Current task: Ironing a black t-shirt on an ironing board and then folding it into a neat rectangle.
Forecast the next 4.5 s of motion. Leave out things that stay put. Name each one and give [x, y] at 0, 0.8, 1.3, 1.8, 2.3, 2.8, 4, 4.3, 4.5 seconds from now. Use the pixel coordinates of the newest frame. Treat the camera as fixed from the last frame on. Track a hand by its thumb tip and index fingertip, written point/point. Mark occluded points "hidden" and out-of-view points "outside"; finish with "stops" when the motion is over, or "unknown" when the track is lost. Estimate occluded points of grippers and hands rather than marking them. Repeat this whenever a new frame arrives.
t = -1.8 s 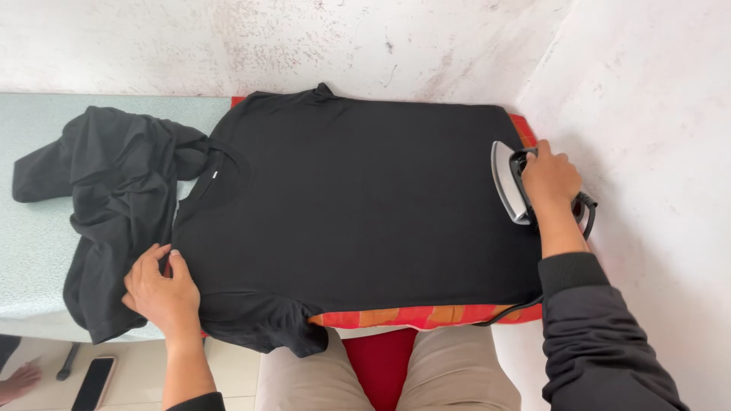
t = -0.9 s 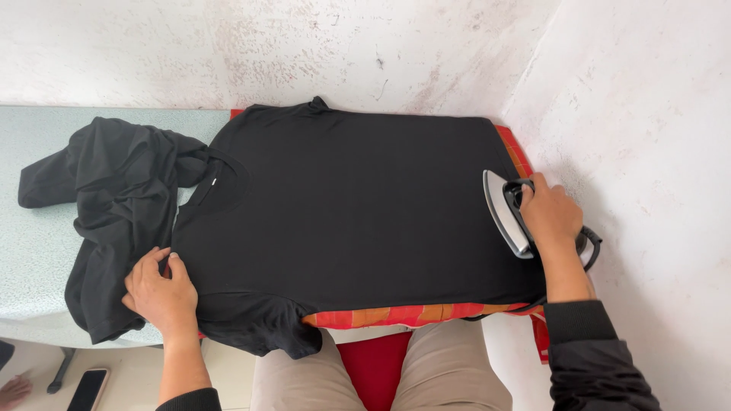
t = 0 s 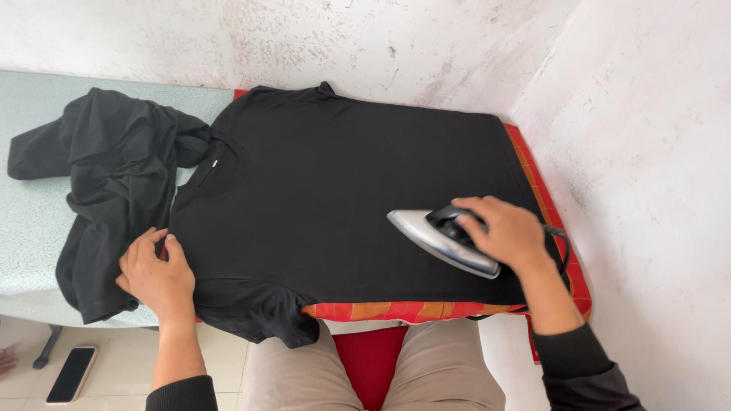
silver and black iron: [450, 239] [298, 251] [241, 241] [357, 189] [499, 191] [476, 241] [391, 210] [484, 207] [502, 219]
right hand: [464, 218]/[457, 203] [302, 234]/[294, 218] [238, 225]/[233, 210] [360, 166]/[366, 155] [512, 164]/[520, 162] [492, 220]/[488, 206] [401, 188]/[414, 180] [496, 185]/[513, 182] [514, 195]/[532, 196]

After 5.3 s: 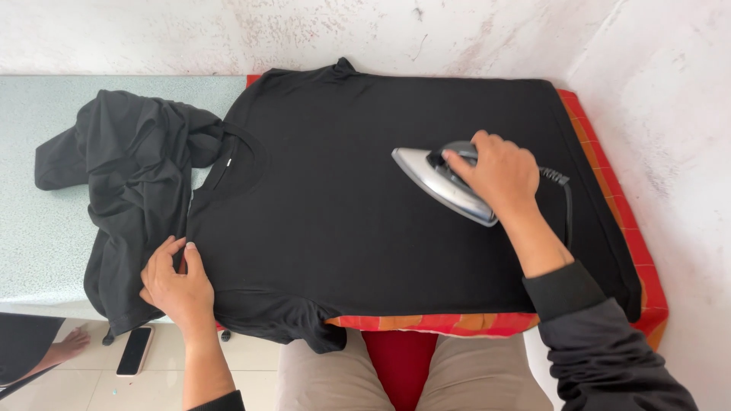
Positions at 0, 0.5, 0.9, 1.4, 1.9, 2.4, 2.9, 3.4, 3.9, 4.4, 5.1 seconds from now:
silver and black iron: [448, 183] [368, 146] [297, 130] [329, 134] [487, 133] [525, 186] [411, 227] [532, 161] [538, 130] [543, 115] [563, 190]
left hand: [186, 249]/[187, 245] [189, 249]/[187, 245] [190, 248]/[188, 241] [188, 249]/[188, 243] [187, 249]/[187, 245] [276, 226]/[256, 200] [319, 220]/[304, 200] stops
right hand: [448, 154]/[480, 151] [361, 124]/[389, 119] [283, 103]/[308, 104] [322, 104]/[343, 107] [498, 96]/[516, 105] [536, 158]/[547, 162] [416, 209]/[429, 190] [552, 131]/[565, 127] [559, 101]/[568, 94] [566, 88]/[575, 84] [585, 161]/[597, 154]

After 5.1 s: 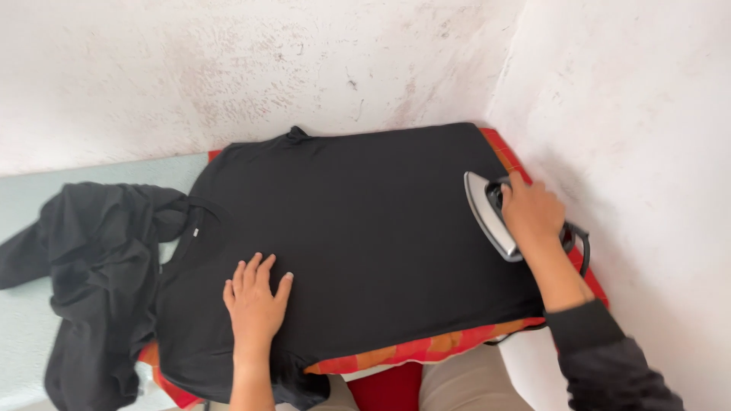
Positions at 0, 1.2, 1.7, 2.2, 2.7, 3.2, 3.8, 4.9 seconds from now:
silver and black iron: [496, 213] [378, 258] [313, 300] [448, 219] [487, 276] [431, 278] [369, 244] [457, 289]
left hand: [287, 277]/[271, 258] [281, 274]/[267, 262] [244, 274]/[239, 256] [245, 276]/[242, 258] [246, 275]/[243, 259] [248, 274]/[247, 259] [249, 276]/[246, 260] [421, 328]/[409, 306]
right hand: [506, 186]/[514, 179] [372, 241]/[394, 224] [314, 287]/[320, 263] [454, 196]/[462, 186] [487, 255]/[513, 250] [424, 264]/[450, 251] [369, 222]/[371, 207] [455, 264]/[489, 263]

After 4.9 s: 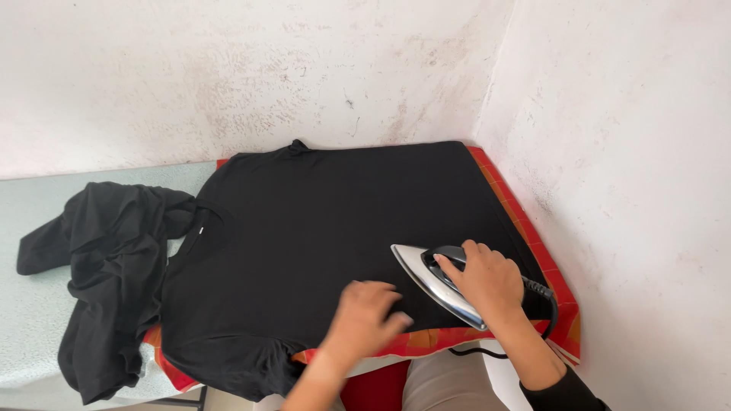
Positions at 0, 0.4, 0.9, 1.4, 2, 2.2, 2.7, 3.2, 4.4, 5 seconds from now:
silver and black iron: [441, 282] [503, 273] [539, 208] [538, 232] stops
black t-shirt: [337, 245] [329, 250] [287, 250] [287, 254] [274, 266] [269, 267] [344, 133] [341, 175] [349, 272] [348, 285]
left hand: [407, 317]/[398, 298] [417, 307]/[428, 312] [303, 258]/[306, 263] [308, 308]/[288, 288] [209, 362]/[204, 375] [216, 372]/[219, 392] outside/[33, 234] outside [231, 387]/[210, 385] unknown
right hand: [439, 259]/[470, 260] [514, 247]/[532, 269] [567, 219]/[559, 224] [564, 260]/[585, 256] [371, 243]/[375, 244] [417, 196]/[410, 193] [678, 46]/[654, 36] unknown

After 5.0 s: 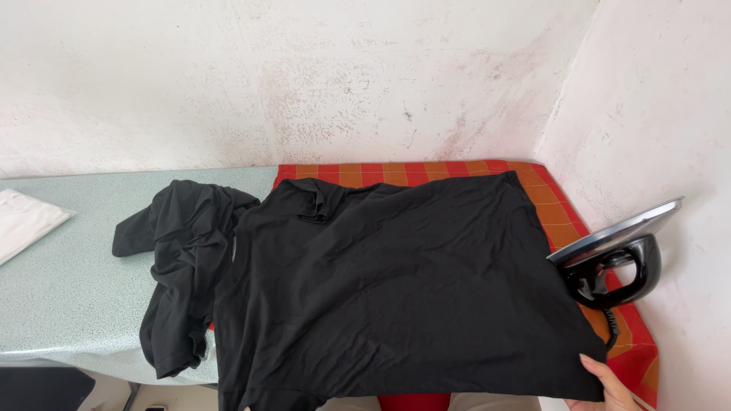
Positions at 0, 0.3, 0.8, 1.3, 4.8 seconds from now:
black t-shirt: [400, 291] [397, 292] [383, 220] [401, 82] [395, 266]
right hand: [578, 354]/[575, 346] [592, 332]/[573, 323] [531, 153]/[533, 148] [657, 40]/[671, 26] [593, 356]/[605, 357]

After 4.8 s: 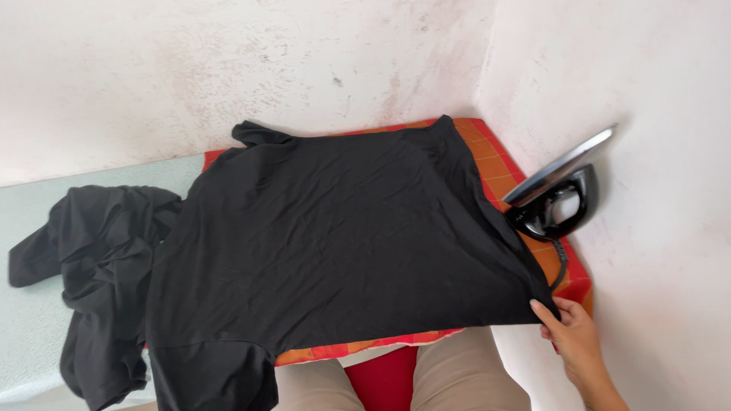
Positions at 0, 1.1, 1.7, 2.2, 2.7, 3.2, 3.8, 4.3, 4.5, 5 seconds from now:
black t-shirt: [343, 245] [298, 31] [340, 220] [351, 241] stops
right hand: [536, 303]/[547, 300] outside [567, 244]/[557, 239] [550, 296]/[548, 303] [555, 292]/[557, 314] [410, 214]/[409, 197] [471, 134]/[485, 143] [475, 115]/[475, 117] [470, 117]/[480, 120] [495, 155]/[505, 140]

